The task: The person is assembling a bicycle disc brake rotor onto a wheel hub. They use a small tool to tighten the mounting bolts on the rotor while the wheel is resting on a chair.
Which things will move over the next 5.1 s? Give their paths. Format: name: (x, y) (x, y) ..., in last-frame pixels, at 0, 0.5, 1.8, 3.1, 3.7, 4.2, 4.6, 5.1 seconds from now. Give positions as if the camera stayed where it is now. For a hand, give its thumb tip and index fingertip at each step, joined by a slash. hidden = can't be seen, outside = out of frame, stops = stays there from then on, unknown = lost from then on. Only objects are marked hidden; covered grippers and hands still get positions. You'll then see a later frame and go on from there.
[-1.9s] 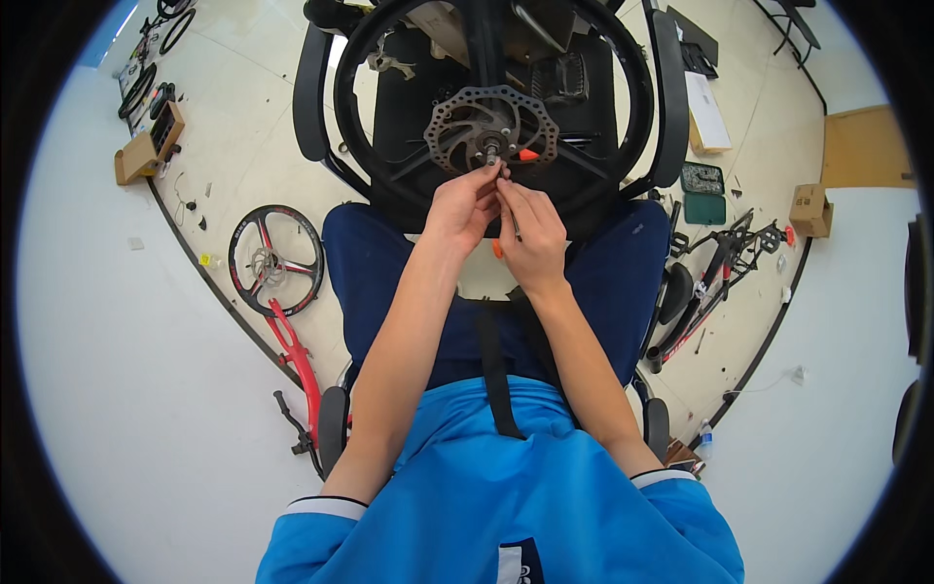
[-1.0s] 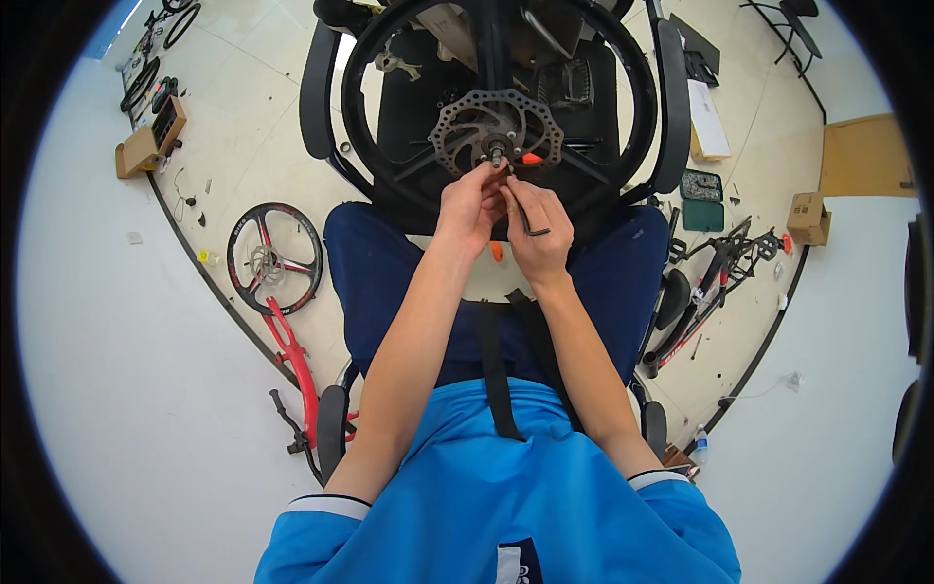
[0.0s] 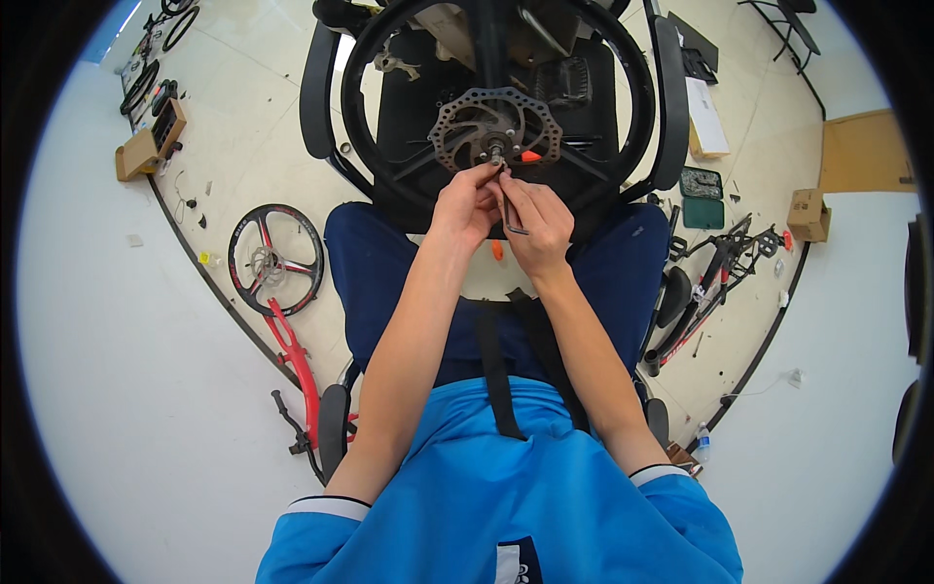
black L-shaped hex key: (505, 209) (501, 206) (518, 211) (521, 235) (523, 219) stops
right hand: (507, 190)/(506, 177) (502, 184)/(504, 186) (504, 187)/(514, 187) (524, 201)/(516, 188) (513, 183)/(507, 189) (514, 185)/(506, 190) (512, 181)/(505, 188) (513, 177)/(504, 185)

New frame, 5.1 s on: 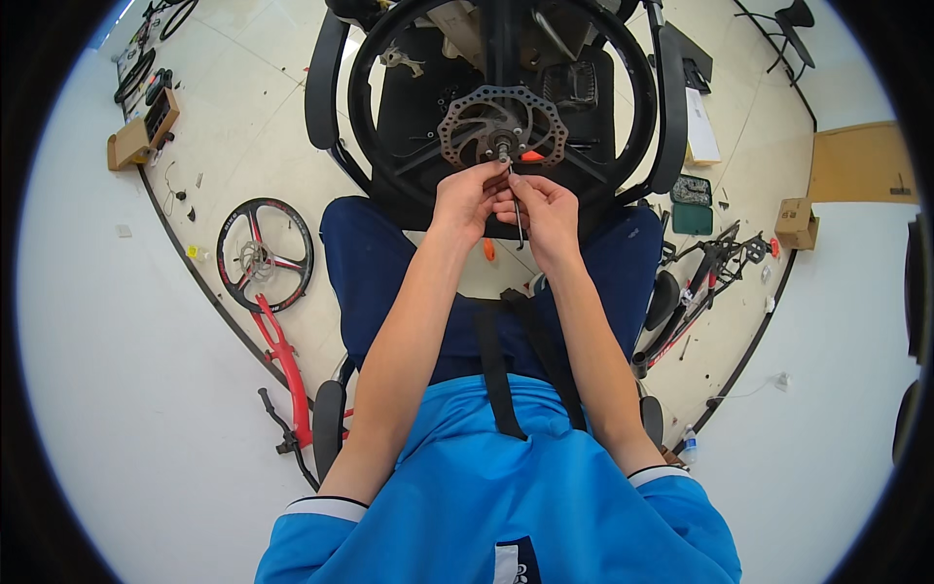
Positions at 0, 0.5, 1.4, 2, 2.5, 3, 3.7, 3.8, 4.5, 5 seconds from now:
black L-shaped hex key: (518, 215) (518, 212) (514, 206) (507, 197) (517, 205) (510, 209) (520, 203) (520, 204) (507, 201) (509, 205)
right hand: (514, 175)/(504, 182) (515, 171)/(502, 178) (517, 168)/(500, 176) (514, 166)/(493, 175) (508, 171)/(494, 188) (514, 169)/(491, 187) (518, 162)/(489, 178) (517, 163)/(490, 180) (511, 162)/(487, 185) (508, 179)/(489, 202)

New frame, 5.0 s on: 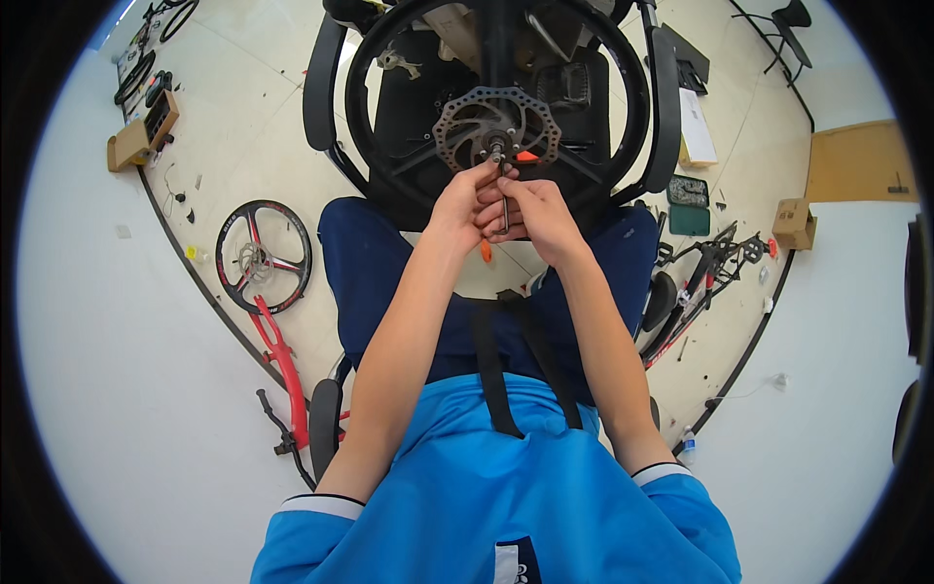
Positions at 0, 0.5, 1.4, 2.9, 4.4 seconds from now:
black L-shaped hex key: (505, 204) (518, 200) (502, 187) (530, 144) (546, 204)
left hand: (495, 162)/(512, 173) (505, 156)/(514, 166) (526, 232)/(528, 225) (499, 159)/(506, 164) (496, 204)/(480, 197)
right hand: (504, 178)/(484, 202) (532, 180)/(507, 201) (504, 181)/(503, 192) (549, 141)/(552, 126) (560, 220)/(547, 229)

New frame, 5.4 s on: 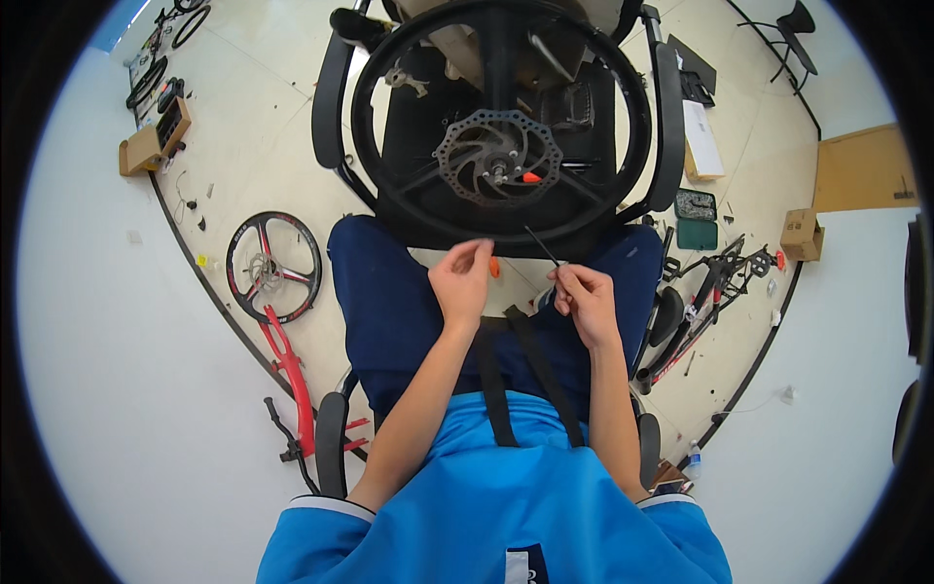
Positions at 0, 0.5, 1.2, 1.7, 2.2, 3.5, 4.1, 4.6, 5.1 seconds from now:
black L-shaped hex key: (547, 253) (534, 215) (551, 229) (514, 246) (521, 252) (517, 194) (522, 191) stops
small steel rotor bolt: (486, 244) (488, 188) (519, 238) (493, 157) (509, 152) (494, 152) stops
left hand: (486, 239)/(488, 239) (476, 184)/(487, 190) (507, 229)/(516, 229) (490, 161)/(484, 157) (500, 151)/(493, 145) (485, 150)/(487, 147) stops
right hand: (561, 268)/(548, 275) (553, 230)/(545, 237) (568, 210)/(557, 216) (506, 214)/(494, 227) (512, 221)/(498, 234) (506, 164)/(515, 174) (504, 166)/(511, 181) (502, 159)/(506, 173) (502, 156)/(503, 173)

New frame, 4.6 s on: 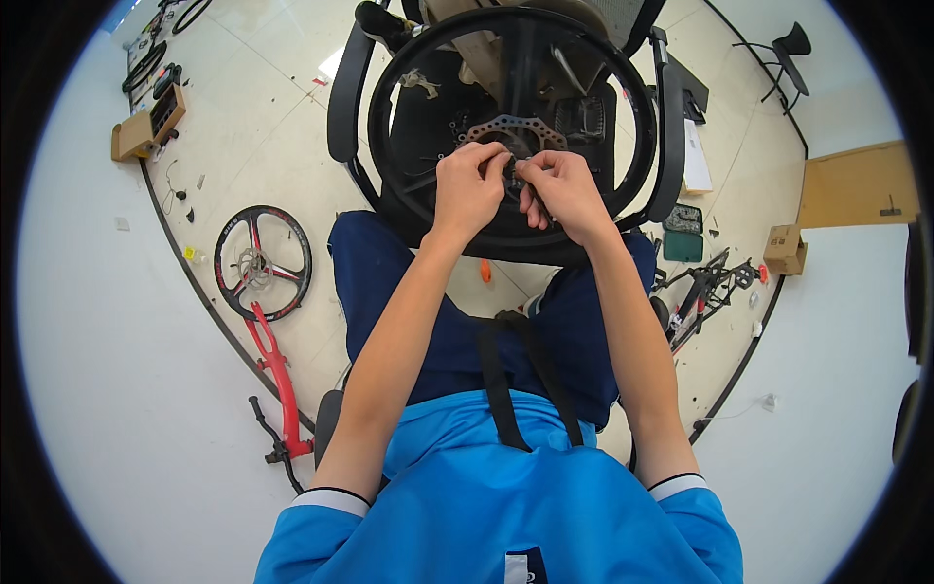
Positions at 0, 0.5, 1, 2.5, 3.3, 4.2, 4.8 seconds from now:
black L-shaped hex key: (537, 197) (536, 196) (538, 194) (557, 220) (552, 239) (558, 245) (560, 247)
right hand: (517, 165)/(519, 179) (517, 163)/(517, 179) (525, 159)/(512, 172) (548, 179)/(534, 191) (548, 207)/(539, 214) (555, 217)/(547, 223) (559, 222)/(551, 228)

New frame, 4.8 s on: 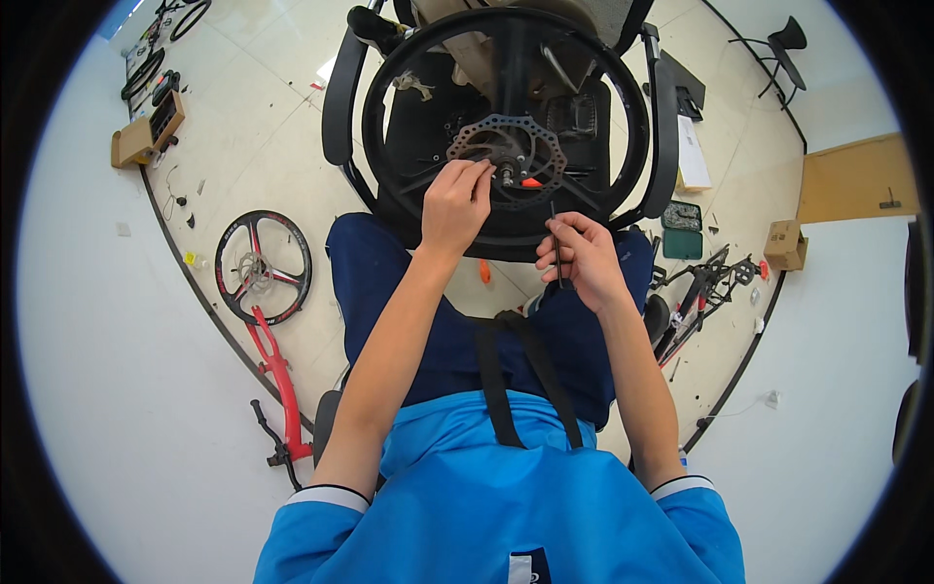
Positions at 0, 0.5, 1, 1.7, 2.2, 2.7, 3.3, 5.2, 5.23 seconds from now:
black L-shaped hex key: (556, 245) (558, 250) (558, 253) (558, 258) (560, 261) (556, 262) (519, 243) (504, 210) (504, 210)
left hand: (488, 168)/(486, 162) (490, 169)/(487, 163) (488, 169)/(484, 161) (488, 169)/(487, 160) (489, 168)/(489, 161) (489, 167)/(489, 160) (489, 172)/(487, 161) (495, 167)/(488, 183) (494, 168)/(489, 184)
right hand: (554, 220)/(547, 227) (554, 223)/(546, 231) (554, 227)/(547, 235) (554, 233)/(546, 239) (556, 237)/(548, 243) (553, 237)/(546, 244) (514, 212)/(509, 220) (501, 183)/(480, 197) (500, 185)/(479, 199)

